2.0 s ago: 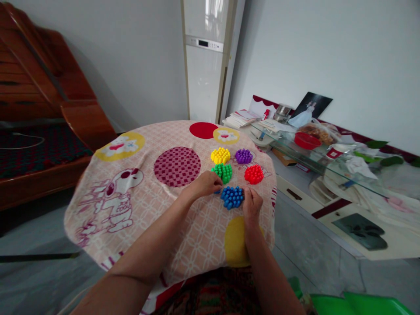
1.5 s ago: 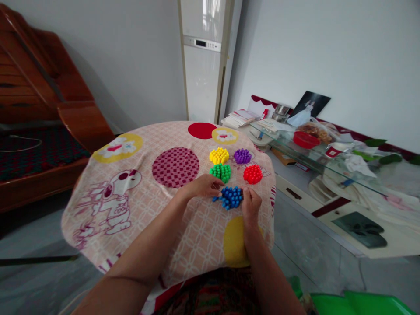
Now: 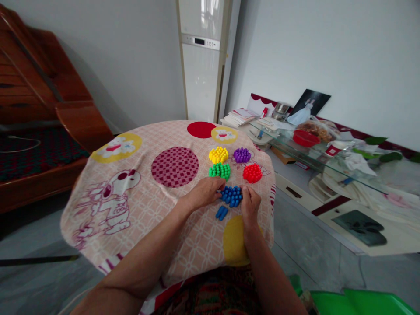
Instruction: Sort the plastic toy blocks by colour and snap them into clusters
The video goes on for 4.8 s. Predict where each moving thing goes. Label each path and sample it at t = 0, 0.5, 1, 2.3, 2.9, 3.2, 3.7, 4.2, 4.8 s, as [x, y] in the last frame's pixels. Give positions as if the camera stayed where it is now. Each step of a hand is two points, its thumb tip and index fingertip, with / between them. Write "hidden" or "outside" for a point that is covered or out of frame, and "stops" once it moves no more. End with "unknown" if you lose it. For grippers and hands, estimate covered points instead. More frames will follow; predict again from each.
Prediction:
cluster of green blocks: [220, 171] [220, 171] [220, 171] [220, 171] [220, 171] [220, 171] [220, 171] [193, 168] hidden
cluster of red blocks: [252, 173] [252, 173] [252, 173] [252, 173] [252, 173] [252, 173] [252, 173] [202, 175] [187, 180]
blue toy block: [222, 213] [224, 213] [226, 201] hidden hidden hidden hidden hidden hidden
blue toy block: hidden [213, 192] hidden [213, 195] [220, 196] hidden hidden hidden hidden
left hand: [219, 193]/[221, 192] [221, 220]/[225, 209] [221, 201]/[223, 201] [212, 198]/[213, 196] [217, 201]/[221, 192] [218, 191]/[218, 188] [236, 205]/[241, 199] [187, 170]/[188, 160] [184, 157]/[180, 147]
right hand: [246, 187]/[239, 188] [245, 187]/[238, 188] [245, 187]/[238, 187] [246, 188]/[238, 189] [245, 187]/[238, 188] [246, 188]/[239, 189] [263, 168]/[263, 165] [201, 161]/[200, 157] [248, 142]/[251, 139]

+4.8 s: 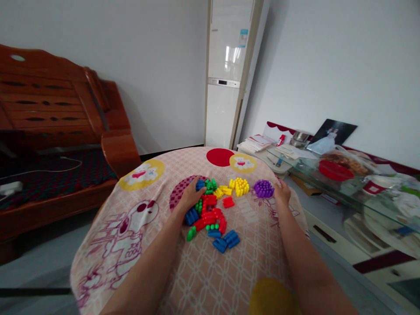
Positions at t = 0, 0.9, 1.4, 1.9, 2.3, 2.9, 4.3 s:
cluster of red blocks: [211, 215] [211, 215] [211, 215] [211, 215] [211, 215] [207, 225] hidden
cluster of purple blocks: [263, 189] [206, 200] [212, 198] [197, 199] [197, 199] hidden hidden
yellow toy block: hidden hidden [233, 219] [223, 209] stops
left hand: [205, 188]/[202, 176] [186, 177]/[190, 176] [207, 199]/[208, 191] [181, 188]/[179, 179] [184, 187]/[179, 177] [177, 184]/[175, 178] [180, 182]/[183, 178]
right hand: [273, 175]/[276, 172] [202, 187]/[195, 178] [224, 200]/[220, 200] [230, 170]/[231, 166] [200, 183]/[197, 180] [213, 260]/[215, 220] [224, 187]/[220, 185]

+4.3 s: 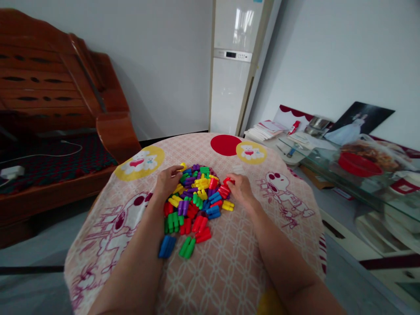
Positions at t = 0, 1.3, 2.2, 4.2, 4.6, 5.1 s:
red toy block: [227, 183] [280, 176] stops
red toy block: [223, 192] [223, 192] [224, 188] [283, 176] hidden hidden
red toy block: [213, 183] [213, 183] [213, 183] [213, 183] [213, 183] [234, 180]
right hand: [230, 180]/[224, 177] [278, 171]/[282, 170] [225, 192]/[219, 187] [284, 176]/[285, 179] [223, 180]/[215, 171] [236, 180]/[237, 183]

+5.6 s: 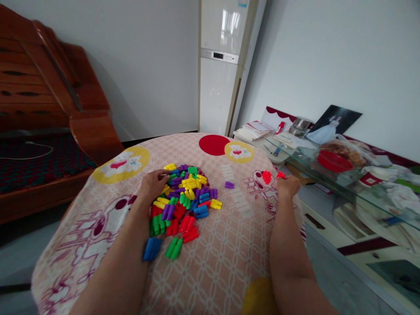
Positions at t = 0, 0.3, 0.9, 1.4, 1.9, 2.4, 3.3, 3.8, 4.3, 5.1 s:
red toy block: [281, 176] [275, 180] [271, 177] hidden hidden hidden hidden hidden hidden hidden
red toy block: hidden hidden hidden hidden hidden hidden [202, 204] [215, 196] [264, 176] hidden
right hand: [281, 178]/[282, 179] [276, 183]/[276, 182] [273, 181]/[270, 178] [255, 171]/[251, 168] [209, 200]/[202, 201] [203, 207]/[201, 204] [204, 205]/[202, 204] [215, 190]/[214, 191] [267, 172]/[267, 173] [178, 207]/[168, 204]

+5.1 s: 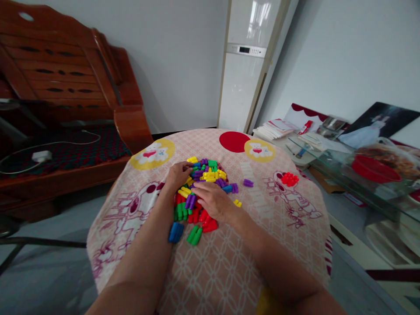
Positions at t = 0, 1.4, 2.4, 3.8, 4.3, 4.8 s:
red toy block: hidden [205, 216] [247, 169] [283, 178] hidden hidden
left hand: [191, 169]/[193, 165] [191, 169]/[193, 165] [191, 169]/[193, 165] [191, 169]/[193, 165] [191, 169]/[193, 165] [182, 167]/[185, 162]
right hand: [200, 198]/[191, 193] [287, 176]/[285, 176] [247, 171]/[245, 170] [285, 191]/[285, 190] [289, 183]/[290, 182] [217, 200]/[216, 198]

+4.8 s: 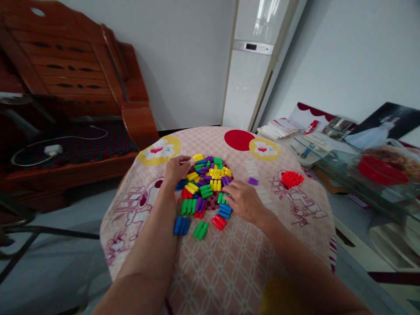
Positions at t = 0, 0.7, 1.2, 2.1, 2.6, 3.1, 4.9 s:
red toy block: [186, 194] [186, 194] [198, 199] [267, 185] [275, 181] [297, 188] hidden
red toy block: [219, 222] [219, 222] [219, 222] [219, 222] [219, 222] [219, 222] [276, 192]
right hand: [224, 196]/[222, 194] [195, 196]/[199, 198] [200, 198]/[194, 197] [264, 188]/[264, 186] [274, 180]/[274, 182] [305, 185]/[306, 187] [282, 190]/[277, 191]

